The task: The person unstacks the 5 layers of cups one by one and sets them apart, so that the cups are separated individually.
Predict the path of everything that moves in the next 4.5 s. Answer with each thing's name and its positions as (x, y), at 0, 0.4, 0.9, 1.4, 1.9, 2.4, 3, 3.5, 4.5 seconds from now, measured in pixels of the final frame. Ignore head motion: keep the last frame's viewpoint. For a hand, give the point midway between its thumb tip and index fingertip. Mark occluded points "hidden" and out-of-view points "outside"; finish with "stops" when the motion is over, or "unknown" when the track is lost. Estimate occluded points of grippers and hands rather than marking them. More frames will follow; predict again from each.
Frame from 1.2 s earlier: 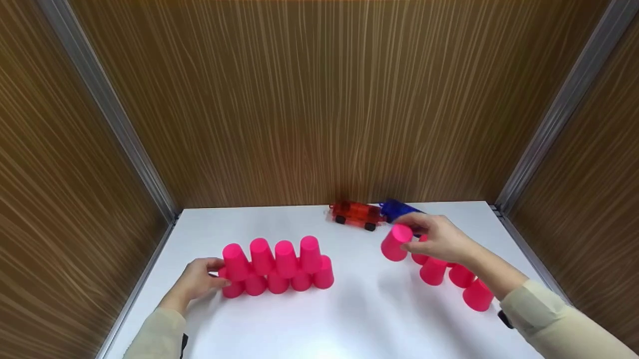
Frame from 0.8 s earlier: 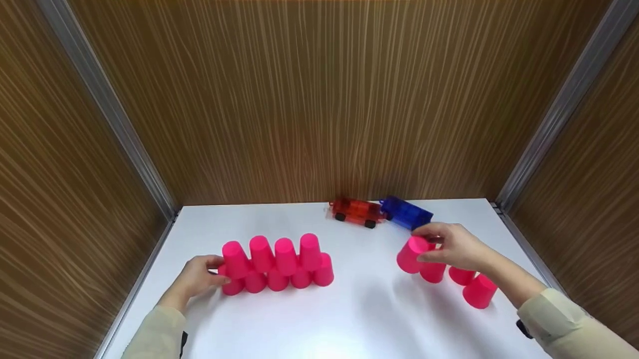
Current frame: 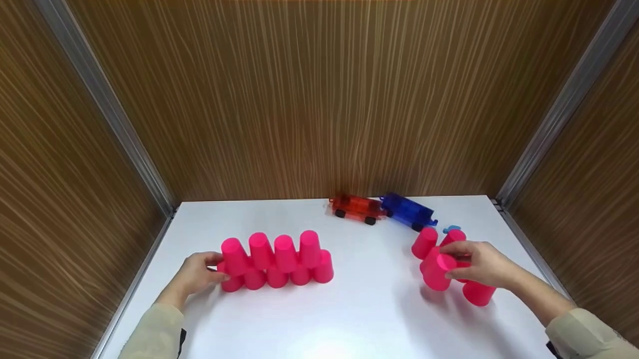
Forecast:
pink plastic cup: (439, 272) (442, 277) (443, 283) (443, 284) (444, 285) (442, 286) (442, 285) (441, 286) hidden
right hand: (447, 262) (449, 268) (451, 272) (451, 275) (452, 276) (451, 275) (450, 276) (450, 270) (342, 229)

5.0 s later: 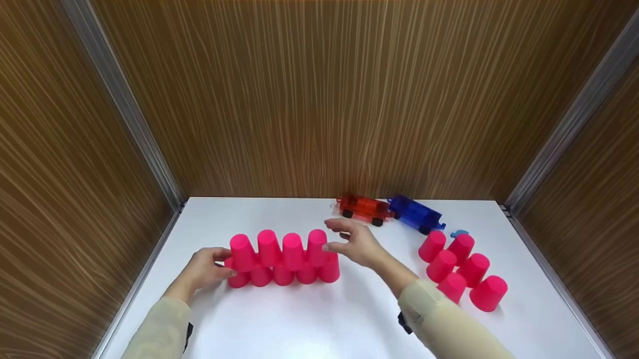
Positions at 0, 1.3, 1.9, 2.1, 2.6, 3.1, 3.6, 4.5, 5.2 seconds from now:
pink plastic cup: (316, 247) (380, 235) (402, 243) (405, 241) stops
pink plastic cup: (293, 251) (293, 251) (293, 251) (293, 251) (293, 251) (293, 251) (293, 251) (292, 251) (310, 244)
right hand: (329, 232) (386, 224) (409, 232) (412, 230) (410, 233) (411, 231) (393, 221) (298, 238) (317, 234)

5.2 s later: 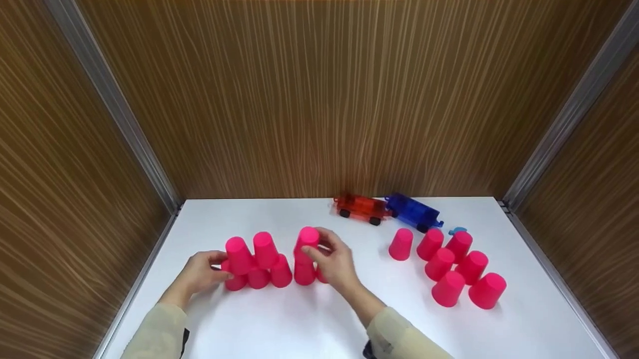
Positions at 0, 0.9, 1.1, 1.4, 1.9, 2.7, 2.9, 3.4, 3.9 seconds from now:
pink plastic cup: (307, 245) (397, 258) (402, 265) (405, 267) (407, 265) (407, 262) (407, 262) (412, 260) (412, 260)
right hand: (313, 235) (406, 248) (412, 253) (416, 256) (416, 255) (417, 253) (419, 252) (420, 239) (379, 218)

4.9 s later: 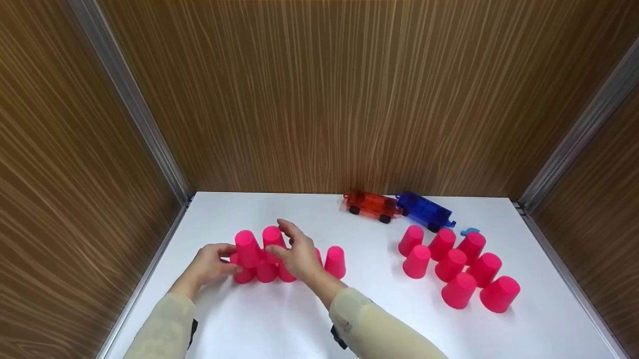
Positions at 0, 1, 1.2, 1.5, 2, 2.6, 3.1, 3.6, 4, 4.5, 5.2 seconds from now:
pink plastic cup: (274, 243) (328, 234) (347, 235) (378, 245) (410, 270) (420, 283) stops
right hand: (277, 230) (334, 224) (354, 226) (384, 235) (417, 259) (428, 270) (429, 273) (430, 272) (430, 272) (435, 264) (343, 218)

